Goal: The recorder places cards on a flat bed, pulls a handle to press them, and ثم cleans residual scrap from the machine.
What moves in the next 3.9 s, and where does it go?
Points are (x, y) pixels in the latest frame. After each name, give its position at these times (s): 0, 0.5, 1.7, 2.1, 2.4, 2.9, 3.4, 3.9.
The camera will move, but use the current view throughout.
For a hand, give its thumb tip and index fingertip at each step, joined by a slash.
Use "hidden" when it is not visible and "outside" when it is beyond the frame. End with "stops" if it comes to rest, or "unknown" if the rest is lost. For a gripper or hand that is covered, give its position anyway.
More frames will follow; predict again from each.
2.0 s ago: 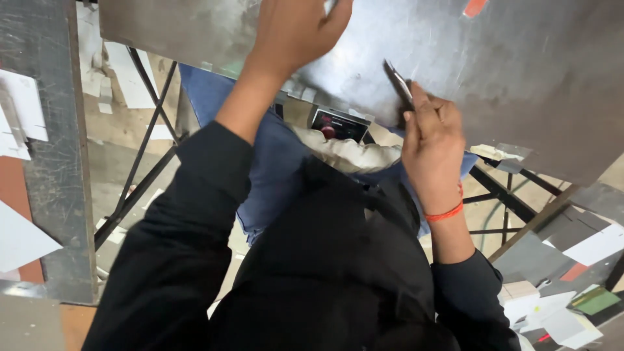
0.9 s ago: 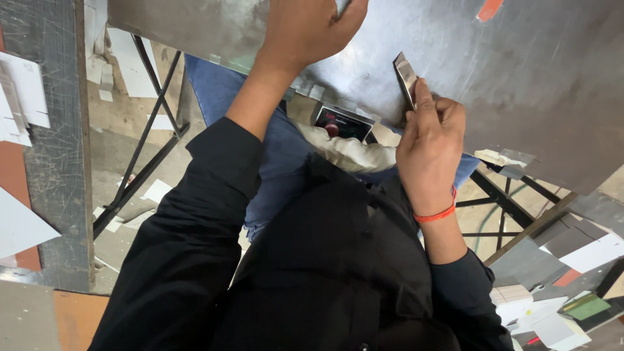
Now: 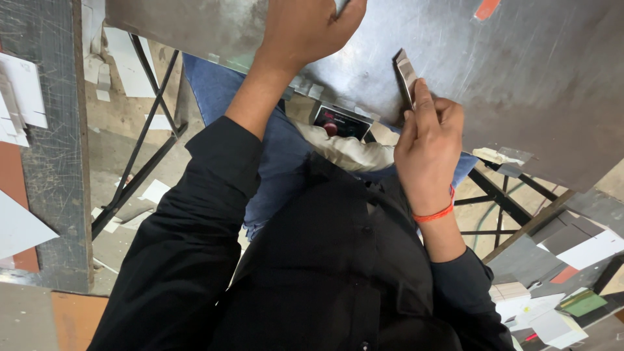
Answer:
utility knife with green handle: (413, 93) (412, 95) (407, 93) (410, 92) (409, 91) (415, 89) (442, 103) (488, 84)
left hand: outside/(331, 21) (377, 18)/(372, 16) (369, 38)/(397, 33) (369, 39)/(400, 34) (375, 42)/(399, 43) (378, 42)/(401, 45) (359, 6)/outside (380, 4)/outside
right hand: (411, 115)/(421, 82) (410, 116)/(418, 83) (402, 116)/(414, 83) (404, 113)/(416, 81) (403, 113)/(416, 80) (408, 109)/(423, 78) (428, 120)/(451, 92) (483, 98)/(500, 72)

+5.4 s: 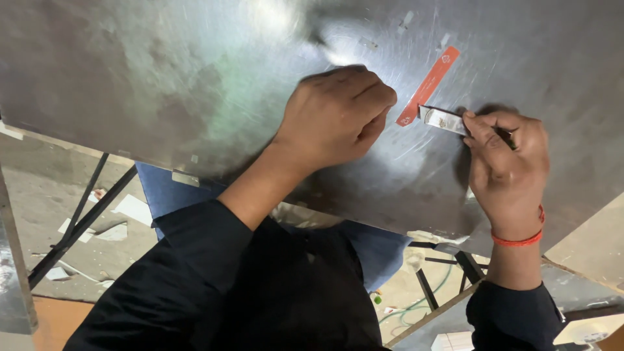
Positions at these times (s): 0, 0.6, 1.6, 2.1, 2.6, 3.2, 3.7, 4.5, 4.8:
utility knife with green handle: (464, 126) (466, 120) (439, 147) (440, 147) (441, 149) (440, 149) (438, 150) (461, 159) (472, 87)
left hand: (379, 108)/(382, 104) (380, 109)/(381, 106) (376, 111)/(378, 107) (378, 110)/(379, 107) (381, 113)/(383, 108) (381, 115)/(383, 109) (380, 121)/(393, 110) (385, 123)/(397, 107) (377, 104)/(386, 106)
right hand: (469, 133)/(467, 120) (472, 126)/(465, 113) (436, 156)/(445, 140) (437, 158)/(447, 140) (437, 159)/(446, 141) (437, 160)/(445, 141) (435, 160)/(443, 141) (457, 170)/(469, 154) (447, 98)/(457, 103)

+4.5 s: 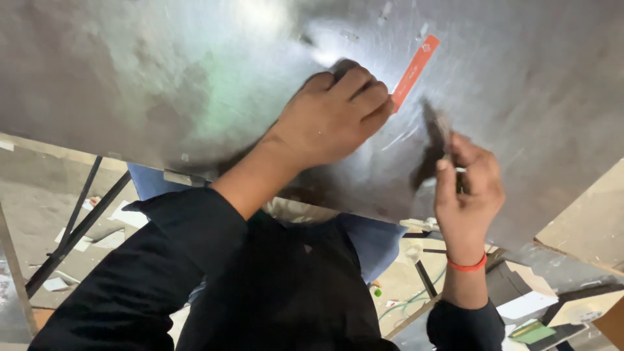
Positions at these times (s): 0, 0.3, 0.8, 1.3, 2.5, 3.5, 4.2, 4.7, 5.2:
utility knife with green handle: (447, 146) (454, 77) (438, 50) (460, 180) hidden (495, 350) stops
white card: hidden hidden hidden (557, 326) (568, 288) (395, 124) (374, 72) (367, 77) outside
gray U-shaped press handle: hidden hidden hidden hidden (310, 211) (291, 166) (288, 159) (293, 163) (289, 176)
left hand: (371, 114)/(382, 98) (362, 96)/(371, 98) (365, 85)/(367, 88) (358, 81)/(389, 74) (348, 85)/(393, 58) (326, 193)/(326, 182) (300, 180)/(306, 166) (301, 177)/(304, 167) (265, 153)/(264, 146)
right hand: (444, 157)/(454, 141) (430, 87)/(440, 92) (412, 72)/(434, 77) (430, 180)/(428, 185) (534, 268)/(546, 276) (398, 143)/(405, 114) (376, 101)/(368, 68) (357, 96)/(369, 62) outside

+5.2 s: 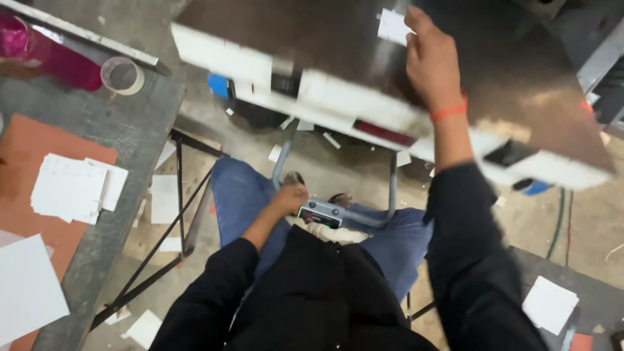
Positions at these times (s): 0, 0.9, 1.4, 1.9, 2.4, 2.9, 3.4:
white card: (398, 27) hidden hidden (375, 75) (365, 121) outside (41, 170)
white card: (549, 304) (547, 300) (549, 305) (461, 140) (376, 51) outside (358, 178)
gray U-shaped press handle: (324, 210) (321, 204) (337, 205) (315, 194) stops
left hand: (307, 190)/(306, 187) (294, 189)/(294, 187) (326, 193)/(317, 192) (395, 110)/(389, 80) (354, 156)/(354, 116) outside (74, 178)/(44, 168)
right hand: (414, 38)/(412, 16) (517, 288)/(544, 302) (532, 304)/(531, 314) (465, 173)/(470, 153) (384, 68)/(374, 59) outside (376, 186)/(373, 178)

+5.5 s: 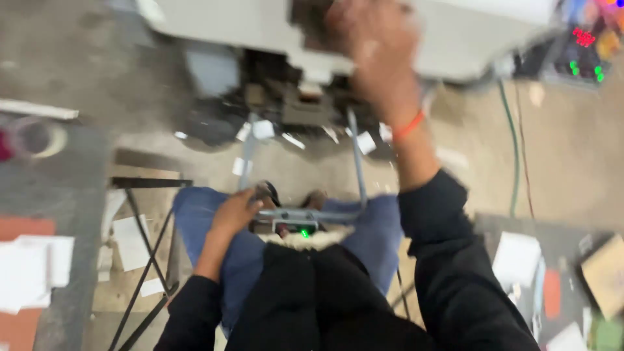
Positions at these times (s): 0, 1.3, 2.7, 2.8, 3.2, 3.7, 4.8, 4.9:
white card: hidden (327, 26) (18, 260) (19, 266) stops
white card: (516, 259) (516, 259) hidden hidden hidden hidden (346, 143) (350, 163)
gray U-shaped press handle: (298, 215) (293, 228) (293, 228) (293, 228) (287, 233) (303, 222) (291, 249) (291, 249)
left hand: (261, 205)/(255, 194) (344, 216)/(344, 216) (56, 267)/(25, 265) (76, 258)/(55, 253) (269, 217)/(266, 209) (286, 209)/(277, 206) (361, 191)/(349, 148) (355, 223)/(351, 182)

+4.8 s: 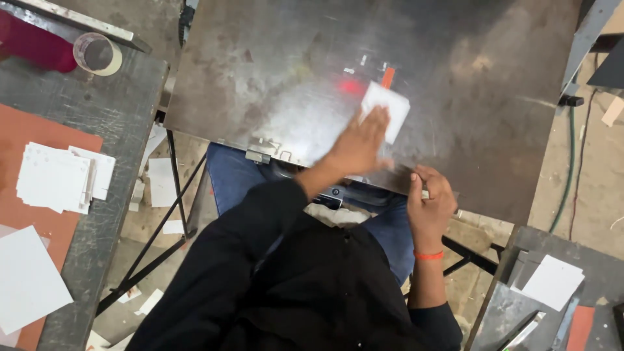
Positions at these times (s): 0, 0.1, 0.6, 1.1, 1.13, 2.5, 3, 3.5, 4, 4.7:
white card: (383, 112) (384, 133) (379, 139) (363, 173) (368, 172) (534, 76) (544, 79) (521, 96) (529, 96) (525, 92)
left hand: (390, 162)/(386, 115) (378, 193)/(382, 150) (369, 177)/(375, 148) (355, 183)/(361, 180) (360, 185)/(366, 182) (452, 122)/(459, 109) (449, 124)/(453, 122) (431, 132)/(438, 130) stops
right hand: (416, 174)/(418, 172) (418, 178)/(419, 182) (415, 147)/(414, 141) (387, 183)/(394, 177) (394, 185)/(398, 180) (545, 143)/(537, 153) (532, 151)/(530, 156) (493, 169)/(488, 163) (485, 162)/(484, 156) (481, 160)/(476, 156)

